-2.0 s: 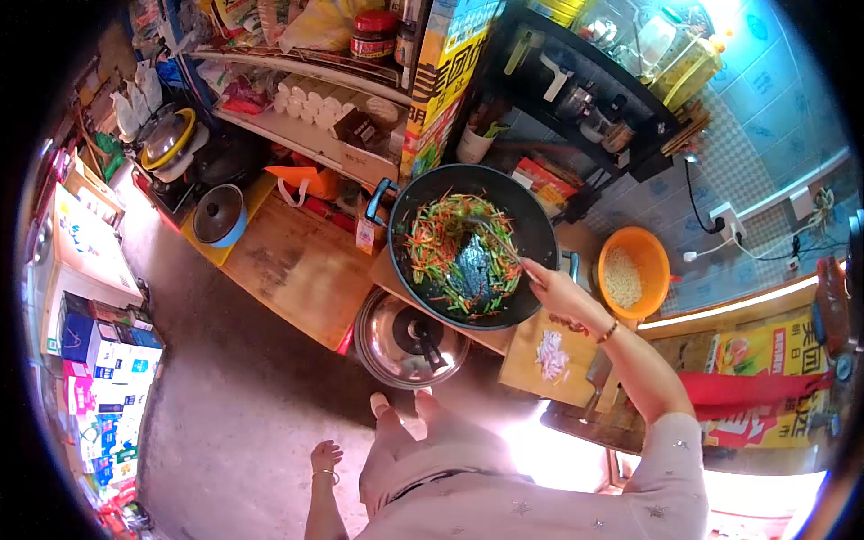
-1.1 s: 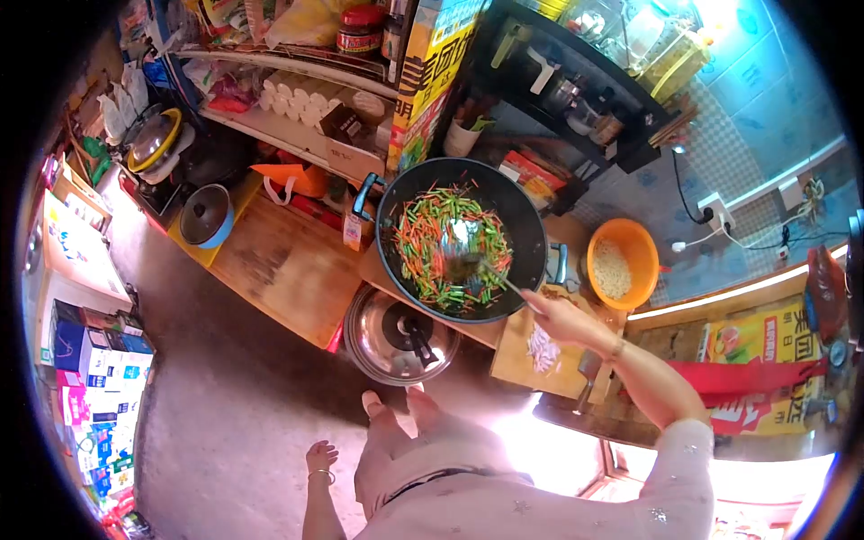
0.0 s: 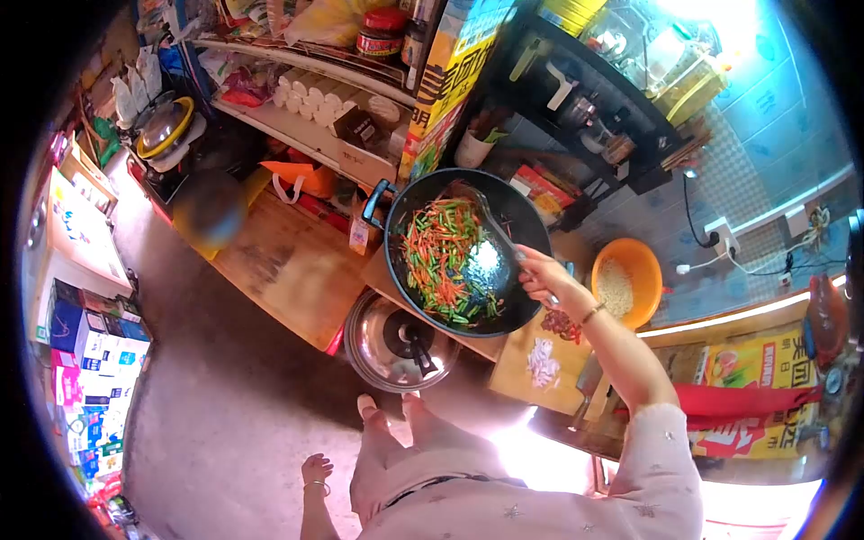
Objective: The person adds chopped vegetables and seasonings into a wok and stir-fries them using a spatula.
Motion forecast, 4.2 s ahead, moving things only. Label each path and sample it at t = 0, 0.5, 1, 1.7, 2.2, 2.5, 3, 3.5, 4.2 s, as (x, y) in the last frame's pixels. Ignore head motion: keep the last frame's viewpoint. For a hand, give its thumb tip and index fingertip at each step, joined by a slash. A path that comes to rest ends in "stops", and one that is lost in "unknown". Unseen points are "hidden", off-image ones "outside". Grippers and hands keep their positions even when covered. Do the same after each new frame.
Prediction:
metal spatula: (505, 239) (513, 324) (516, 305) (515, 314) (495, 270) (455, 316) (447, 315) stops
green and red vegetable strips: (445, 262) (467, 276) (456, 261) (457, 261) (456, 259) (463, 259) (464, 250) stops
metal spoon with blue handle: hidden hidden hidden hidden hidden hidden (700, 177) (730, 174) (263, 180)
left hand: (317, 455)/(321, 454) (320, 445)/(323, 443) (316, 457)/(317, 454) (318, 451)/(321, 450) (311, 429)/(314, 428) (309, 427)/(312, 426) (357, 366)/(350, 366) (328, 395)/(317, 391) (295, 175)/(323, 178)
right hand: (523, 261)/(515, 250) (559, 352)/(540, 334) (555, 340)/(540, 316) (557, 352)/(542, 328) (514, 313)/(506, 288) (460, 355)/(463, 324) (698, 199)/(692, 196) (736, 165)/(734, 173) (390, 248)/(399, 159)

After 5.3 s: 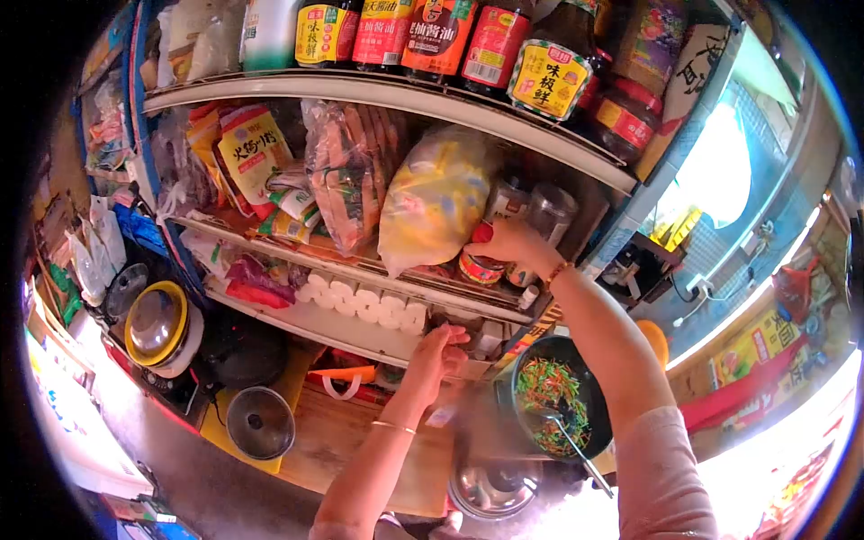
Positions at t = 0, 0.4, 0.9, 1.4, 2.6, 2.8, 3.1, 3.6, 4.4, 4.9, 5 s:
metal spoon with blue handle: hidden hidden hidden hidden (587, 467) (576, 475) (579, 464) (583, 462) (587, 460) (611, 433) (619, 417)
wide chili paste jar with foil rim: (482, 263) (483, 322) (463, 445) (465, 473) (471, 472) (480, 470) (481, 470) (488, 470) (496, 464) (487, 458) (482, 461)
wide red plastic lid: (483, 235) (508, 288) (513, 427) (515, 426) (494, 435) (503, 435) (498, 434) (506, 435) (514, 431) (504, 428) (498, 430)
left hand: (443, 328)/(459, 333) (454, 326)/(454, 302) (447, 418)/(482, 418) (440, 441)/(484, 435) (445, 448)/(481, 441) (460, 448)/(495, 439) (455, 451)/(491, 437) (471, 448)/(501, 437) (482, 444)/(510, 436) (472, 440)/(498, 434) (467, 442)/(492, 435)
right hand: (467, 251)/(495, 230) (496, 290)/(520, 281) (509, 457)/(511, 395) (510, 435)/(509, 411) (587, 479)/(581, 473) (569, 490)/(572, 478) (582, 464)/(567, 469) (597, 458)/(577, 464) (610, 457)/(588, 463) (632, 432)/(615, 435) (631, 418)/(618, 419)

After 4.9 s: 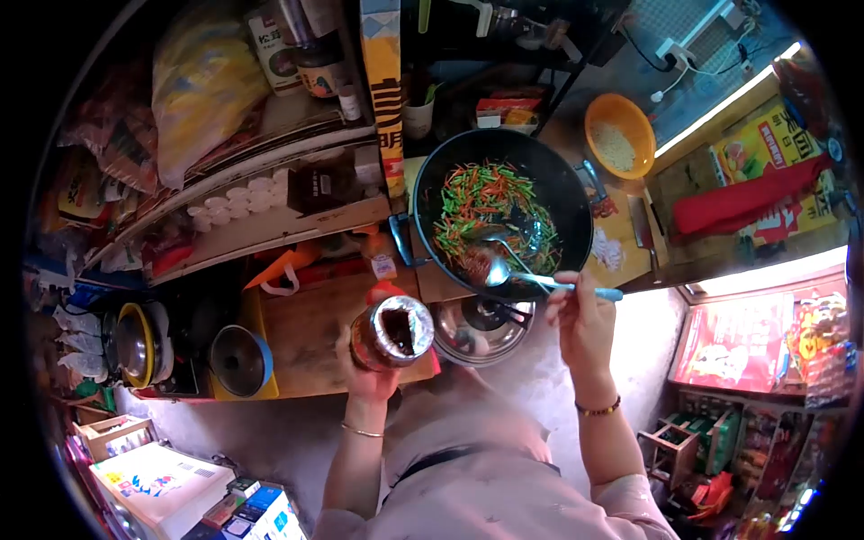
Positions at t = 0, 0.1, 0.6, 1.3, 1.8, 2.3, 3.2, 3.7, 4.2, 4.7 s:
metal spoon with blue handle: (540, 281) (559, 245) (517, 219) (502, 306) (464, 330) (491, 318) (490, 316) (491, 324) (498, 323) (501, 319)
wide chili paste jar with foil rim: (389, 333) (385, 337) (379, 339) (385, 332) (394, 337) (403, 324) (405, 324) (406, 327) (412, 322) (418, 316)
wide red plastic lid: (386, 292) (381, 295) (377, 298) (385, 288) (387, 294) (398, 283) (399, 282) (399, 285) (405, 279) (411, 274)
left hand: (339, 326)/(379, 304) (336, 329)/(374, 306) (330, 335)/(364, 309) (338, 322)/(380, 297) (343, 329)/(377, 307) (353, 316)/(390, 295) stops
right hand: (586, 272)/(558, 277) (586, 243)/(566, 244) (524, 228)/(522, 217) (548, 293)/(520, 297) (490, 324)/(466, 327) (537, 307)/(509, 312) (524, 310)/(498, 313) (528, 318)/(501, 320) (531, 322)/(508, 322) (540, 320)/(518, 319)

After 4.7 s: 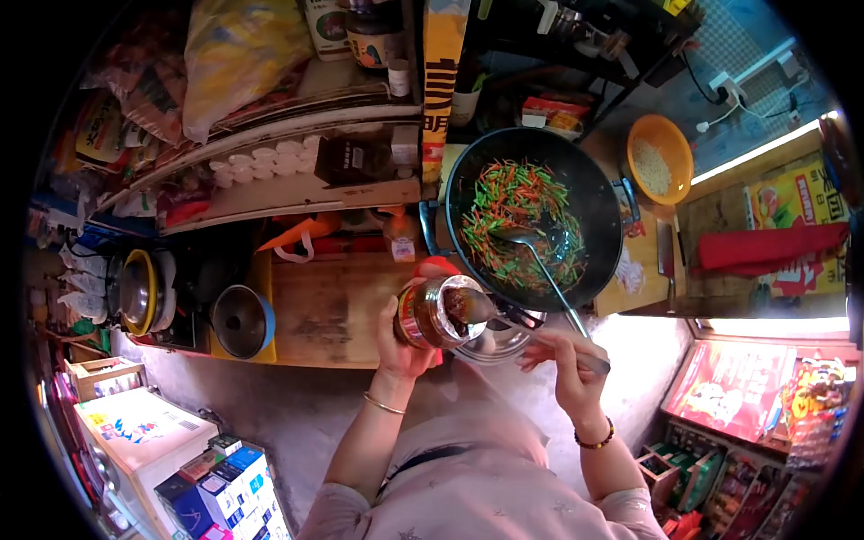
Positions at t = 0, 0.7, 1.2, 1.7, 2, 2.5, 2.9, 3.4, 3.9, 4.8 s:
metal spoon with blue handle: (524, 332) (577, 228) (584, 235) (589, 236) (514, 343) (500, 349) (514, 287) hidden hidden hidden
wide chili paste jar with foil rim: (436, 312) (428, 315) (429, 314) (427, 310) (433, 304) (427, 310) (406, 326) (418, 359) (366, 355) (301, 62)
wide red plastic lid: (436, 267) (429, 268) (430, 268) (426, 267) (424, 263) (417, 268) (404, 284) (425, 313) (357, 369) (289, 27)
left hand: (386, 296)/(426, 279) (381, 297)/(423, 276) (380, 299)/(420, 279) (376, 298)/(418, 278) (378, 295)/(422, 276) (368, 304)/(413, 286) (353, 318)/(392, 298) (354, 339)/(395, 321) (329, 333)/(385, 322) (170, 199)/(181, 168)
right hand: (563, 340)/(541, 335) (591, 230)/(584, 222) (601, 230)/(590, 224) (616, 246)/(599, 239) (534, 359)/(526, 346) (524, 366)/(509, 357) (515, 302)/(515, 293) (442, 349)/(416, 289) (395, 440)/(331, 390) (244, 60)/(257, 18)

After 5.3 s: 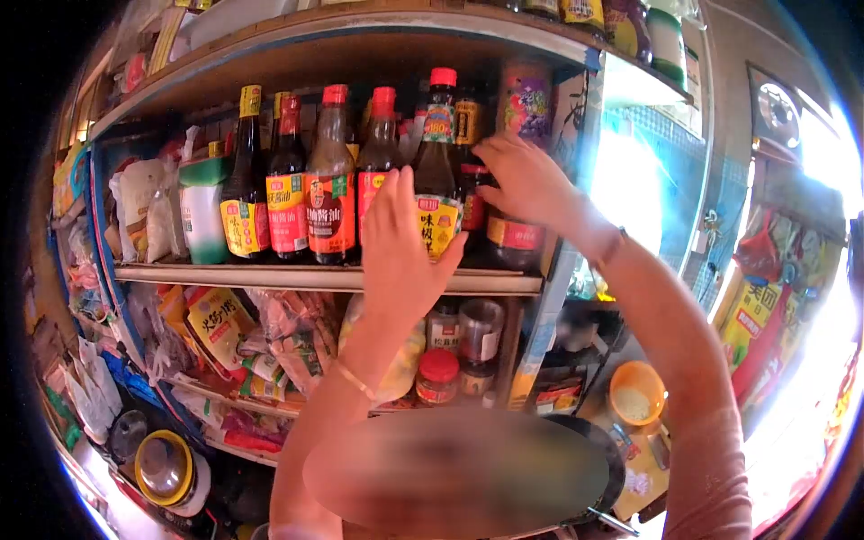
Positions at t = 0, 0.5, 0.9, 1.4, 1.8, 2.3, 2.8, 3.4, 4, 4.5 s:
slim dark sauce jar with red label: (471, 202) (472, 202) (473, 145) (511, 230) (505, 514) outside outside outside outside outside
small red jar lid: (473, 169) (473, 135) (473, 107) (555, 165) (535, 491) outside (569, 518) outside (511, 526) (519, 531)
left hand: (450, 235)/(404, 175) (456, 225)/(428, 172) (458, 225)/(434, 175) (484, 289)/(430, 236) (477, 504)/(490, 503) outside/(535, 536) outside/(545, 539) (507, 537)/(526, 534) (497, 525)/(508, 519) (509, 529)/(516, 523)
right hand: (484, 181)/(485, 159) (485, 197)/(482, 168) (490, 137)/(473, 95) (531, 202)/(555, 183) (532, 501)/(537, 476) outside/(563, 525) (576, 520)/(561, 519) (569, 516)/(568, 510) outside/(594, 533) (586, 536)/(578, 539)

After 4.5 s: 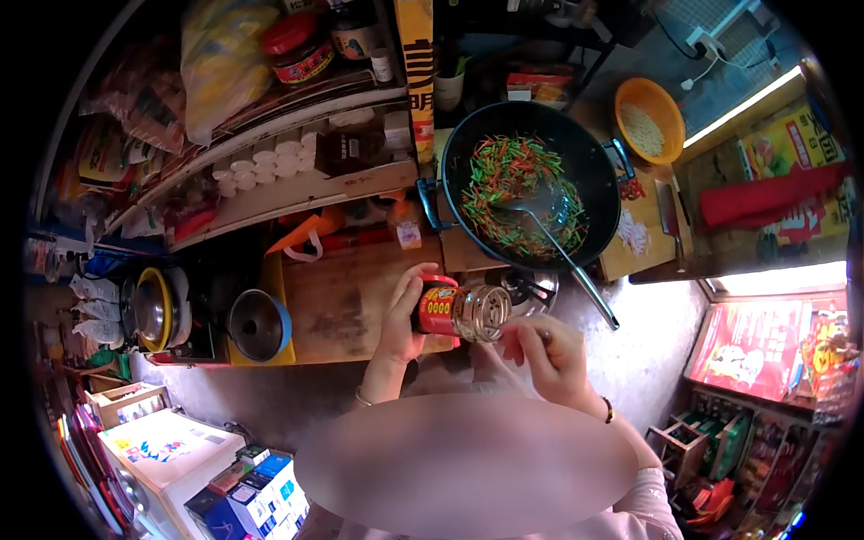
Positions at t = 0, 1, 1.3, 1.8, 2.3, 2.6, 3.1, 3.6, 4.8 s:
metal spoon with blue handle: (506, 324) (539, 307) (567, 271) (566, 190) (570, 192) (559, 251) (496, 352) (496, 347) (519, 352)
slim dark sauce jar with red label: (456, 309) (452, 308) (448, 296) (437, 305) (441, 295) (442, 299) (453, 341) stops
small red jar lid: (435, 281) (436, 282) (434, 271) (418, 280) (419, 273) (421, 269) (449, 306) (455, 303) (457, 306)
left hand: (415, 278)/(433, 267) (420, 278)/(447, 274) (420, 272)/(445, 269) (402, 279)/(426, 270) (405, 272)/(429, 262) (405, 269)/(432, 259) (433, 298)/(460, 295) (439, 296)/(466, 294) (434, 294)/(464, 289)
right hand: (518, 331)/(505, 332) (598, 302)/(572, 306) (632, 271)/(610, 272) (578, 207)/(577, 196) (592, 205)/(589, 195) (637, 258)/(615, 255) (522, 380)/(509, 358) (511, 367)/(502, 351) (546, 381)/(542, 361)

